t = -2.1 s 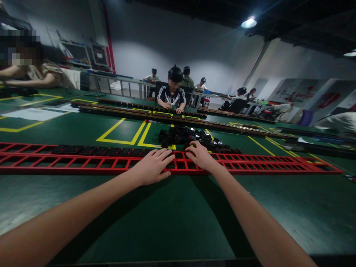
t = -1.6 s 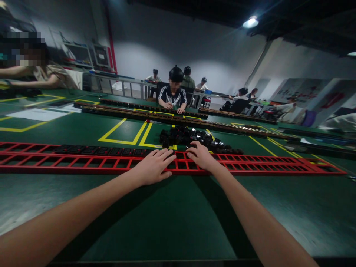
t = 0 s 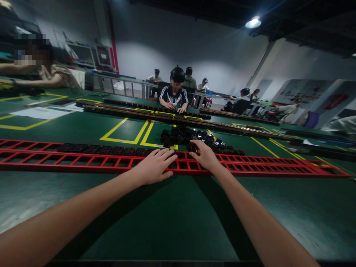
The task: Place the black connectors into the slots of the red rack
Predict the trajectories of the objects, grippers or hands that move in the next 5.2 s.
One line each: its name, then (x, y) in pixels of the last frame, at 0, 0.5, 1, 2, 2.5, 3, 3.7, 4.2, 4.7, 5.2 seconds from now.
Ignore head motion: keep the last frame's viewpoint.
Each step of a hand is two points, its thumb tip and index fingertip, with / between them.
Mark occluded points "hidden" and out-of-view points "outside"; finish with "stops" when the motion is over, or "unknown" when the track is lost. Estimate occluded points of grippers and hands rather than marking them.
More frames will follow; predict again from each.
black connector: (192, 148) (193, 148) (185, 151) (182, 153) stops
right hand: (191, 153)/(188, 141) (195, 152)/(189, 140) (187, 156)/(181, 146) (185, 156)/(179, 150) (185, 158)/(179, 154) (185, 157)/(181, 151) (188, 157)/(184, 153) (188, 157)/(182, 151) (187, 158)/(181, 153) (185, 158)/(180, 156)

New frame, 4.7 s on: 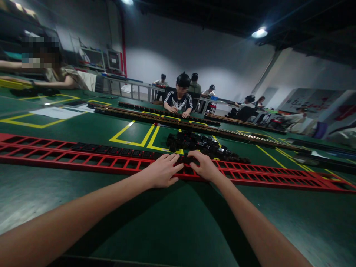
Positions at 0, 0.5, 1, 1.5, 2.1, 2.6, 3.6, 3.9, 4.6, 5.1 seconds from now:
black connector: hidden hidden hidden (210, 152) (210, 154) (207, 154) (198, 157) (197, 160) stops
right hand: (192, 163)/(187, 158) (191, 163)/(185, 161) (190, 164)/(183, 163) (209, 152)/(208, 152) (208, 155)/(209, 154) (208, 158)/(205, 151) (195, 161)/(193, 156) (193, 162)/(192, 157) stops

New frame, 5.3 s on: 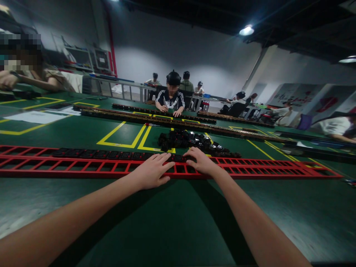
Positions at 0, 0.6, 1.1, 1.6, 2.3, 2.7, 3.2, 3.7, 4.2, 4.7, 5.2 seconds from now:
black connector: (189, 158) (195, 152) (199, 150) hidden hidden hidden hidden hidden hidden hidden hidden
right hand: (187, 161)/(183, 158) (195, 152)/(191, 153) (196, 151)/(198, 148) (193, 152)/(194, 151) (184, 153)/(183, 147) (184, 154)/(182, 146) (183, 155)/(182, 150) (189, 152)/(187, 148) (195, 151)/(187, 147) (192, 152)/(190, 141) (196, 150)/(191, 141)

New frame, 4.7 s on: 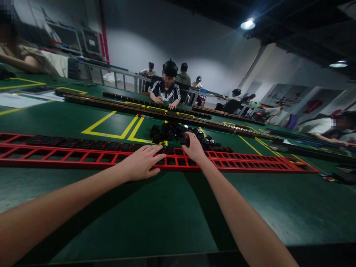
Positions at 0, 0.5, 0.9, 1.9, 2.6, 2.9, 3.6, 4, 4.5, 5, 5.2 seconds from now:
black connector: (186, 140) (187, 138) (186, 141) (180, 146) (181, 148) (181, 149) (182, 151) (182, 152) (177, 149) stops
left hand: (159, 169)/(165, 156) (159, 169)/(165, 156) (159, 169)/(165, 156) (160, 169)/(165, 156) (160, 169)/(166, 156) (160, 169)/(166, 156) (158, 169)/(165, 156) (157, 168)/(164, 158) (157, 168)/(162, 159) (155, 165)/(163, 157) (153, 162)/(160, 155)
right hand: (184, 145)/(183, 134) (189, 143)/(184, 134) (186, 144)/(184, 139) (182, 143)/(180, 144) (180, 143)/(185, 150) (180, 143)/(185, 149) (178, 146)/(179, 149) (178, 147)/(180, 150) (192, 148)/(194, 148) (191, 149)/(193, 150) (191, 146)/(191, 147)

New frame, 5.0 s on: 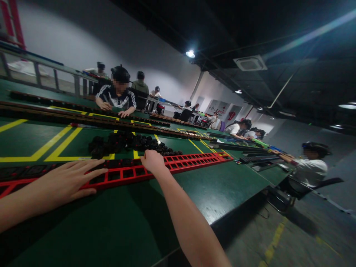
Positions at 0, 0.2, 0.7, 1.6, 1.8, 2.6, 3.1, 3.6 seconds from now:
long red slotted rack: (112, 174) (110, 173) (98, 169) (99, 170) (102, 170) stops
left hand: (94, 185)/(106, 172) (90, 182)/(102, 170) (82, 183)/(95, 167) (91, 183)/(99, 167) (91, 183)/(99, 168) (90, 185)/(98, 169) (91, 184)/(103, 165) (91, 183)/(102, 167)
right hand: (142, 157)/(145, 158) (141, 155)/(143, 156) (135, 155)/(138, 156) (152, 157)/(157, 157) (151, 158)/(157, 157) (152, 155)/(156, 156) (136, 156)/(142, 156) (140, 150)/(142, 152)

